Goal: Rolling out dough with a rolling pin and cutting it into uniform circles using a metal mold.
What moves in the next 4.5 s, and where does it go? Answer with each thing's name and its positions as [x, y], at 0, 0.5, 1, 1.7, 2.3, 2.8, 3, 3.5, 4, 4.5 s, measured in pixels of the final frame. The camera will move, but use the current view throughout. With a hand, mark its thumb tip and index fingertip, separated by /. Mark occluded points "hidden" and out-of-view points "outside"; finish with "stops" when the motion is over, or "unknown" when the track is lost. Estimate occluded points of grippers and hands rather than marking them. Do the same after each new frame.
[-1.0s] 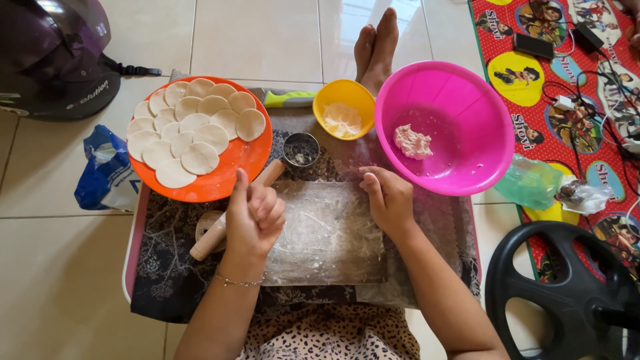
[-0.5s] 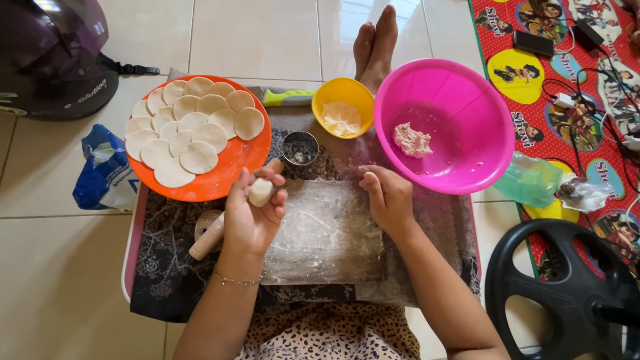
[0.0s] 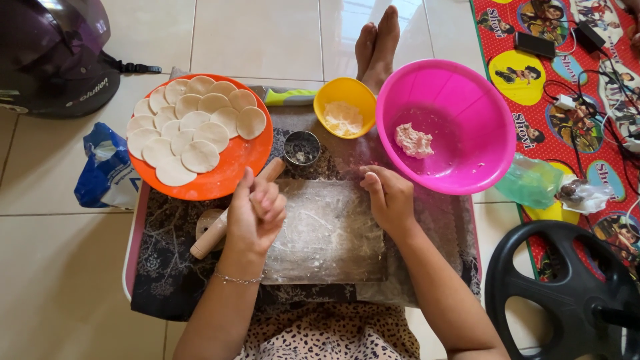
small white dough ball: [258, 205] [262, 205] [283, 189] [270, 199] [258, 208] [270, 191] [262, 202] [281, 195] [273, 194] [265, 193]
left hand: [241, 170]/[256, 197] [246, 167]/[260, 193] [265, 174]/[281, 170] [248, 167]/[254, 200] [241, 169]/[254, 199] [250, 169]/[275, 175] [245, 167]/[265, 188] [264, 175]/[276, 179] [241, 166]/[251, 202] [252, 170]/[276, 173]

